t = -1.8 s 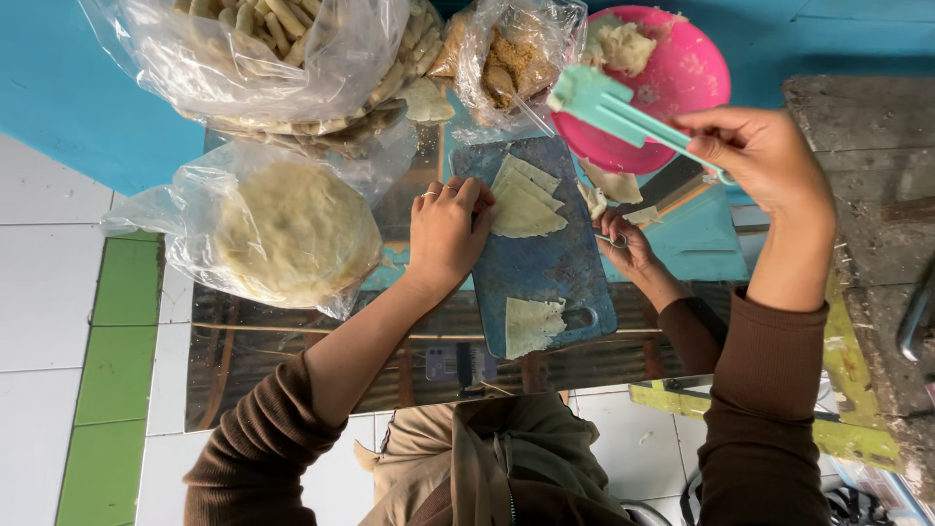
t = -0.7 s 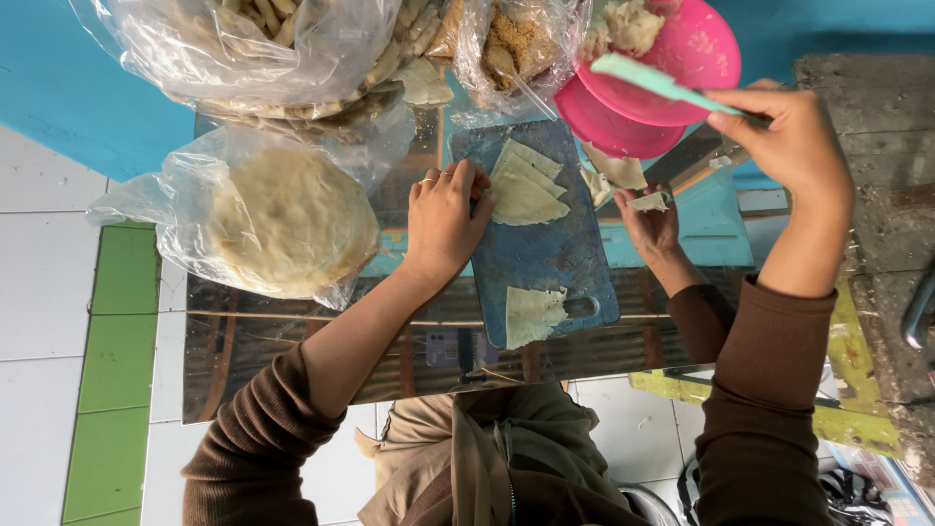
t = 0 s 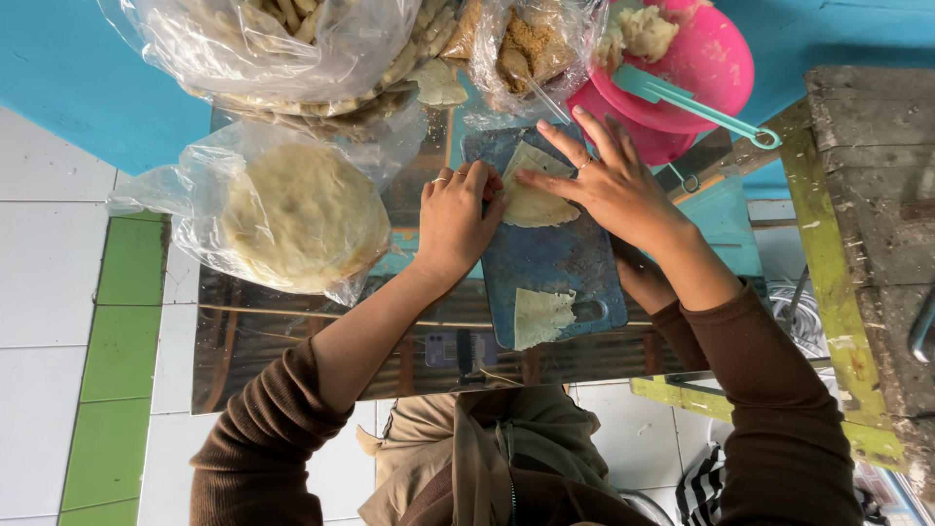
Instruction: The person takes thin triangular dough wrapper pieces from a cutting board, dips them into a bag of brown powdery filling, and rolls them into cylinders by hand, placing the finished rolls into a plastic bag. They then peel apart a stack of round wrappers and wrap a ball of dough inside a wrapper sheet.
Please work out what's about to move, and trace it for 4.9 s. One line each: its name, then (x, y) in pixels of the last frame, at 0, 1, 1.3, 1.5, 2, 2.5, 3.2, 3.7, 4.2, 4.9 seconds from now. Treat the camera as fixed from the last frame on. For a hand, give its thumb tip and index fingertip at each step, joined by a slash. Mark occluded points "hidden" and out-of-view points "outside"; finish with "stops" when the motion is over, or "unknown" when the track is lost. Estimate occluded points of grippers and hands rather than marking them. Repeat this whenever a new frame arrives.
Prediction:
small clear plastic spoon: (539, 92) (539, 92) (539, 92) (539, 92) (610, 125) (611, 94) (613, 72) (628, 85) (617, 182) (613, 39)
left hand: (503, 198)/(491, 186) (560, 233)/(551, 224) (563, 250)/(553, 241) (560, 238)/(551, 233) (570, 231)/(556, 220) (572, 216)/(559, 208) (575, 190)/(569, 180) (575, 190)/(567, 161) (578, 197)/(554, 159) (563, 192)/(546, 154)
right hand: (589, 175)/(521, 176) (651, 201)/(576, 179) (657, 224)/(616, 188) (630, 256)/(617, 226) (644, 154)/(647, 138) (632, 110)/(631, 100) (617, 72)/(613, 64) (660, 105)/(651, 102) (656, 197)/(650, 181) (647, 55)/(649, 41)

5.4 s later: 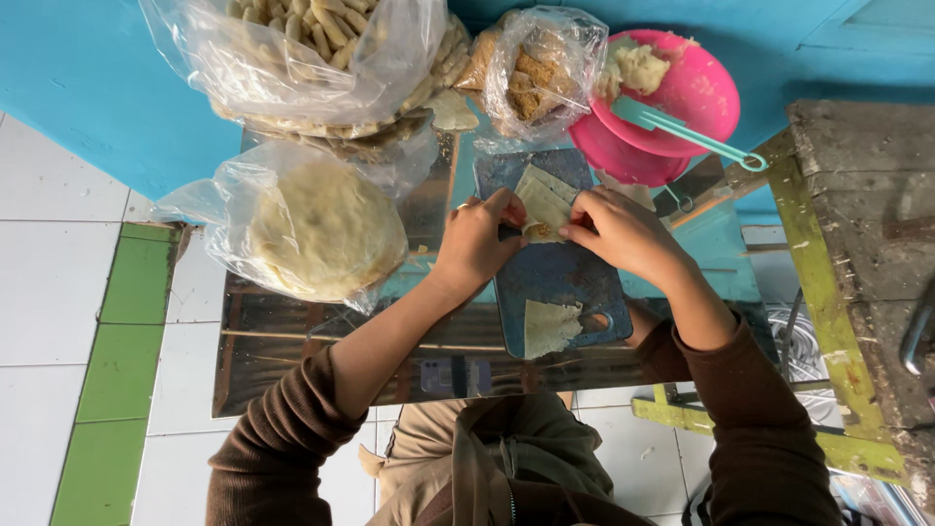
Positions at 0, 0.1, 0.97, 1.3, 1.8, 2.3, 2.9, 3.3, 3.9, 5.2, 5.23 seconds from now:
triangular dough wrapper: (542, 224) (545, 231) (570, 265) (564, 258) (559, 255) (562, 257) (562, 256) (557, 257) (556, 251) (563, 234) (562, 234)
left hand: (524, 243)/(516, 216) (523, 244)/(521, 227) (541, 267)/(543, 265) (544, 255)/(541, 249) (544, 253)/(539, 247) (545, 255)/(536, 252) (543, 251)/(535, 244) (548, 257)/(537, 247) (543, 247)/(534, 244) (539, 237)/(530, 217) (540, 239)/(531, 217)
right hand: (560, 230)/(582, 217) (564, 235)/(579, 219) (572, 271)/(571, 261) (559, 259)/(563, 253) (556, 252)/(570, 245) (566, 260)/(579, 248) (561, 253)/(574, 244) (560, 259)/(570, 246) (563, 249)/(566, 241) (582, 246)/(560, 229) (582, 244)/(560, 227)

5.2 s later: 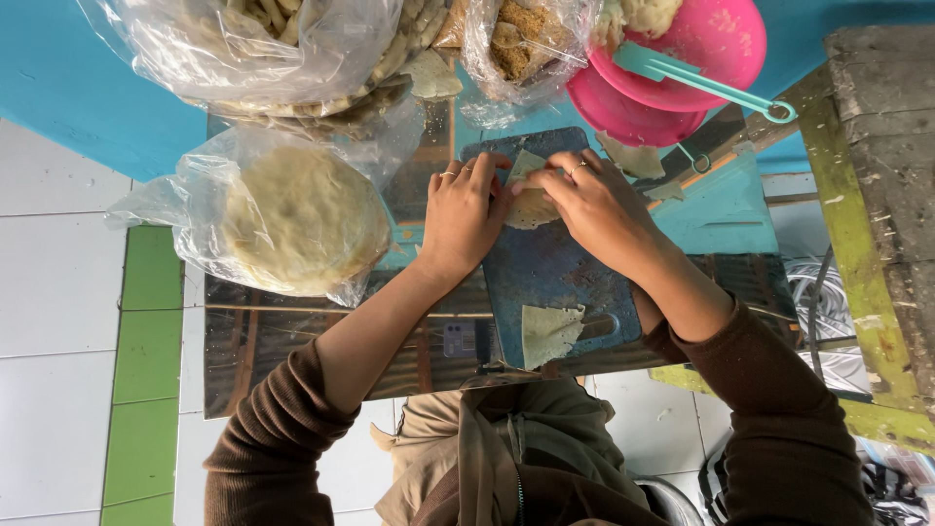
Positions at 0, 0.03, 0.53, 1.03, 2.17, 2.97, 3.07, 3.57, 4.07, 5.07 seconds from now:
triangular dough wrapper: (527, 181) (527, 181) (537, 164) (522, 172) hidden hidden hidden hidden hidden hidden
triangular dough wrapper: (533, 209) (533, 209) (533, 209) (533, 209) (533, 209) (511, 161) (524, 152) (538, 140) (586, 114) (554, 210)
triangular dough wrapper: (534, 154) (534, 154) (534, 154) (534, 154) (534, 154) (534, 154) (534, 154) (534, 154) (534, 154) (512, 171)
left hand: (512, 188)/(502, 167) (514, 190)/(503, 167) (521, 195)/(503, 139) (529, 185)/(519, 153) (499, 183)/(479, 161) (487, 164)/(483, 146) (493, 172)/(484, 148) (518, 181)/(508, 145) (495, 158)/(506, 146) (477, 168)/(463, 160)
right hand: (558, 195)/(533, 178) (559, 192)/(533, 176) (553, 169)/(550, 144) (544, 183)/(543, 151) (413, 13)/(427, 12) (527, 163)/(530, 157) (537, 146)/(537, 144) (560, 129)/(552, 129) (605, 98)/(596, 97) (564, 199)/(575, 186)

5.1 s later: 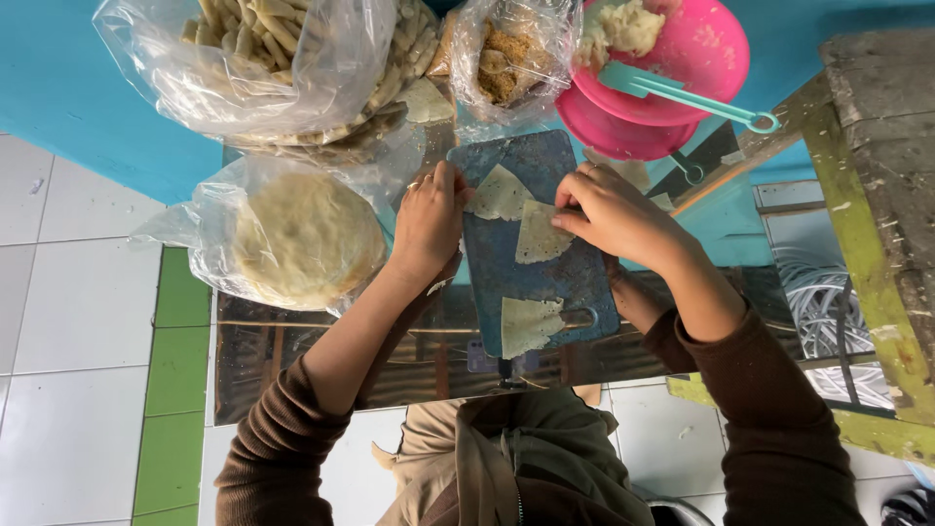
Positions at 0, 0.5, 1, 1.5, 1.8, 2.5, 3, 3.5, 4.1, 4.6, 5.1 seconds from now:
small clear plastic spoon: hidden hidden hidden hidden hidden (536, 63) (516, 74) (528, 80) (554, 113) (567, 235) (551, 258)
triangular dough wrapper: (542, 234) (542, 233) (525, 206) (527, 241) stops
triangular dough wrapper: (500, 196) (474, 189) stops
left hand: (472, 192)/(458, 185) (467, 172)/(462, 167) (510, 214)/(494, 189) (501, 241)/(490, 211) (514, 249)/(492, 214) (505, 249)/(496, 214) (500, 248)/(491, 215) (503, 247)/(494, 216) (509, 253)/(494, 216) (528, 260)/(493, 216) (523, 263)/(491, 214)
right hand: (557, 221)/(568, 208) (555, 219)/(558, 202) (548, 205)/(543, 175) (543, 237)/(547, 197) (545, 203)/(544, 164) (548, 73)/(546, 59) (524, 70)/(516, 68) (538, 67)/(531, 59) (587, 118)/(581, 107) (611, 241)/(601, 228) (580, 316)/(582, 270)

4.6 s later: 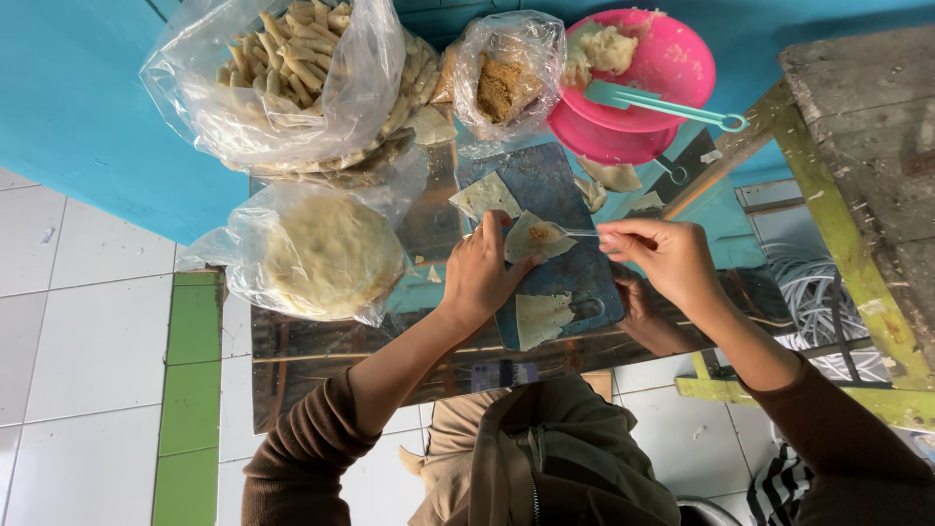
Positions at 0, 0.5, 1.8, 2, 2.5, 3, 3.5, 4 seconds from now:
small clear plastic spoon: (573, 234) (561, 253) (555, 162) (510, 76) (505, 94) stops
left hand: (539, 260)/(504, 222) (534, 263)/(501, 220) (518, 257)/(501, 220) (516, 256)/(502, 220) (520, 265)/(502, 223) (514, 263)/(518, 252) (512, 240)/(507, 235) (517, 259)/(512, 246)
right hand: (615, 236)/(604, 225) (593, 305)/(592, 260) (602, 187)/(593, 168) (534, 93)/(528, 74) (555, 245)/(572, 226) (540, 242)/(546, 218) (530, 251)/(532, 242) (530, 244)/(545, 232)

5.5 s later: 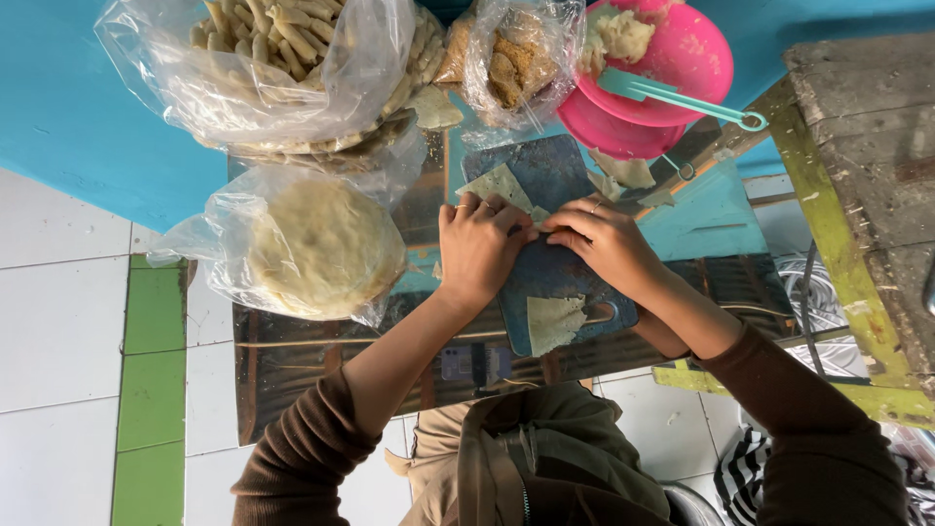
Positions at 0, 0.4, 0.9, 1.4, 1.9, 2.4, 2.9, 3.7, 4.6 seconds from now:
small clear plastic spoon: (529, 79) (529, 79) (529, 79) (529, 79) (529, 79) (535, 100) (536, 108) (546, 100) (563, 220)
triangular dough wrapper: (497, 186) (497, 186) (497, 186) (497, 186) (506, 209) (515, 212) (531, 217) (529, 218) (521, 226)
left hand: (535, 235)/(524, 226) (533, 233)/(515, 226) (478, 194)/(459, 181) (486, 189)/(472, 182) (494, 217)/(472, 186) (488, 214)/(475, 191) (522, 207)/(508, 186) (497, 223)/(481, 199) (513, 245)/(483, 193)
right hand: (554, 234)/(553, 223) (554, 233)/(553, 224) (561, 215)/(542, 193) unknown

